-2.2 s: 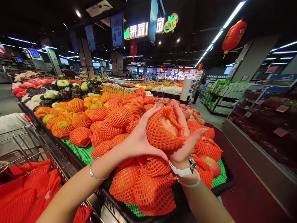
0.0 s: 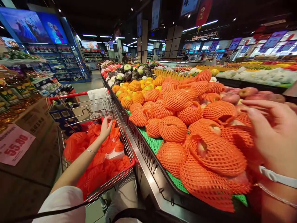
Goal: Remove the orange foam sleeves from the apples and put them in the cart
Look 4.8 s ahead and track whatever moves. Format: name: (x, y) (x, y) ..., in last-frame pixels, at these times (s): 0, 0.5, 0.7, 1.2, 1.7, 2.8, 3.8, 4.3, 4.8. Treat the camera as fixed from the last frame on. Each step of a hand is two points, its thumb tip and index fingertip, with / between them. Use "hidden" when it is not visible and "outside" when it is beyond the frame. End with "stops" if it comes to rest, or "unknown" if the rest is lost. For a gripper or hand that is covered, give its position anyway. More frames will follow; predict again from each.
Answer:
orange foam net sleeve: hidden hidden hidden (150, 143) (247, 91) (255, 105) (240, 110) (242, 111) (238, 112)
right hand: (247, 110)/(240, 102) (239, 112)/(231, 108) (241, 111)/(232, 108) (243, 112)/(233, 110) (251, 107)/(256, 103) (265, 103)/(263, 90) (233, 120)/(229, 127) (228, 119)/(221, 114) (218, 118)/(216, 114)

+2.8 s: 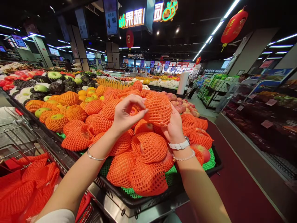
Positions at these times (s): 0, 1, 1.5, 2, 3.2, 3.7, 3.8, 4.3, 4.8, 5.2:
orange foam net sleeve: (157, 109) (153, 113) (156, 113) (154, 114) (145, 105) (138, 101) (138, 101) (140, 104) (142, 109) (144, 114)
red apple: (202, 154) (202, 154) (202, 154) (202, 154) hidden hidden hidden (204, 151) (216, 99) (170, 104)
left hand: (149, 110)/(144, 108) (138, 102)/(142, 110) (144, 103)/(145, 106) (143, 116)/(132, 122) (137, 112)/(148, 107) (134, 110)/(146, 106) (134, 110)/(145, 107) (132, 113)/(144, 110) (136, 118)/(148, 115) (138, 120)/(152, 114)
right hand: (161, 107)/(159, 98) (155, 120)/(154, 125) (153, 119)/(149, 117) (147, 120)/(146, 118) (164, 121)/(156, 112) (203, 160)/(194, 148) (201, 159)/(194, 147) (201, 154)/(194, 142) (215, 99)/(233, 87) (181, 98)/(174, 96)

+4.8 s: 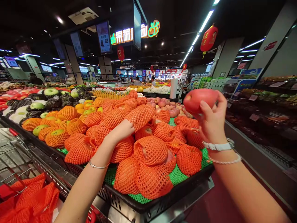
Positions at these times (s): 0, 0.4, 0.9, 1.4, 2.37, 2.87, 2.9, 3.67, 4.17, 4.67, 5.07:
orange foam net sleeve: (140, 116) (143, 120) (141, 118) (142, 118) (137, 117) (135, 115) (135, 115) (138, 117) (140, 117) (133, 115) (134, 116)
red apple: (200, 102) (165, 109) (155, 110) (151, 112) (142, 114) (140, 113) (140, 113) (141, 116) (142, 116) (135, 114) (136, 115)
left hand: (136, 125)/(146, 121) (138, 127)/(150, 120) (137, 126)/(148, 118) (142, 123)/(149, 111) (145, 122)/(144, 117) unknown
right hand: (199, 102)/(212, 91) (173, 104)/(167, 102) (156, 107)/(153, 103) (154, 110)/(151, 104) (146, 116)/(154, 104) (143, 119)/(148, 119) (143, 120)/(148, 120) (149, 119)/(155, 120) (151, 114)/(157, 115) (139, 126)/(145, 122) (142, 123)/(147, 123)

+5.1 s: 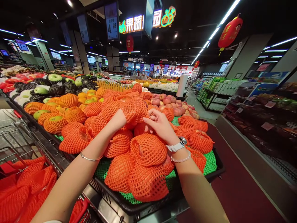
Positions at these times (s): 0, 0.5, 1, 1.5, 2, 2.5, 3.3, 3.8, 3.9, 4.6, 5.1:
orange foam net sleeve: (134, 110) (139, 109) (139, 110) (139, 112) (142, 113) (139, 108) (148, 110) (153, 119) (153, 120) (151, 123) (150, 122)
red apple: (135, 109) (141, 108) (140, 110) (141, 112) (144, 113) (141, 109) (148, 110) (153, 119) (153, 120) (151, 123) (150, 122)
left hand: (141, 108)/(139, 106) (145, 114)/(142, 107) (146, 119)/(145, 114) (146, 122)/(147, 117) (141, 123)/(146, 122) (144, 121)/(144, 116) (151, 129)/(141, 94) (156, 139)/(152, 107) (157, 139)/(153, 107) (157, 137)/(155, 107) (157, 137)/(153, 103)
right hand: (141, 118)/(148, 119) (154, 109)/(158, 108) (151, 110)/(154, 107) (151, 108)/(154, 110) (154, 107)/(159, 114) (151, 109)/(147, 104) (146, 117)/(155, 99) (153, 113)/(158, 97) (153, 112)/(154, 102) (161, 116)/(154, 103) (156, 114)/(150, 112)

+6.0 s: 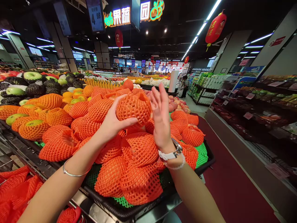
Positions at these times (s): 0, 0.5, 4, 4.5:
orange foam net sleeve: (134, 108) (142, 107) hidden hidden
red apple: (134, 108) (142, 107) hidden hidden
orange foam net sleeve: hidden hidden (55, 196) (136, 93)
left hand: (140, 121)/(131, 97) (108, 98)/(135, 93) (37, 171)/(38, 167) (126, 86)/(123, 84)
right hand: (153, 110)/(157, 84) (133, 118)/(153, 88) (203, 147)/(204, 133) (146, 93)/(146, 96)

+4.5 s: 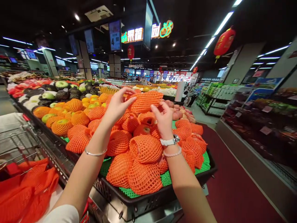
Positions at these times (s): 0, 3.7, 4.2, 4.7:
orange foam net sleeve: (145, 102) (117, 104) (118, 104) hidden
left hand: (138, 97)/(136, 95) (110, 112)/(114, 114) (114, 113)/(118, 115) unknown
right hand: (152, 103)/(153, 105) (140, 108)/(140, 110) unknown

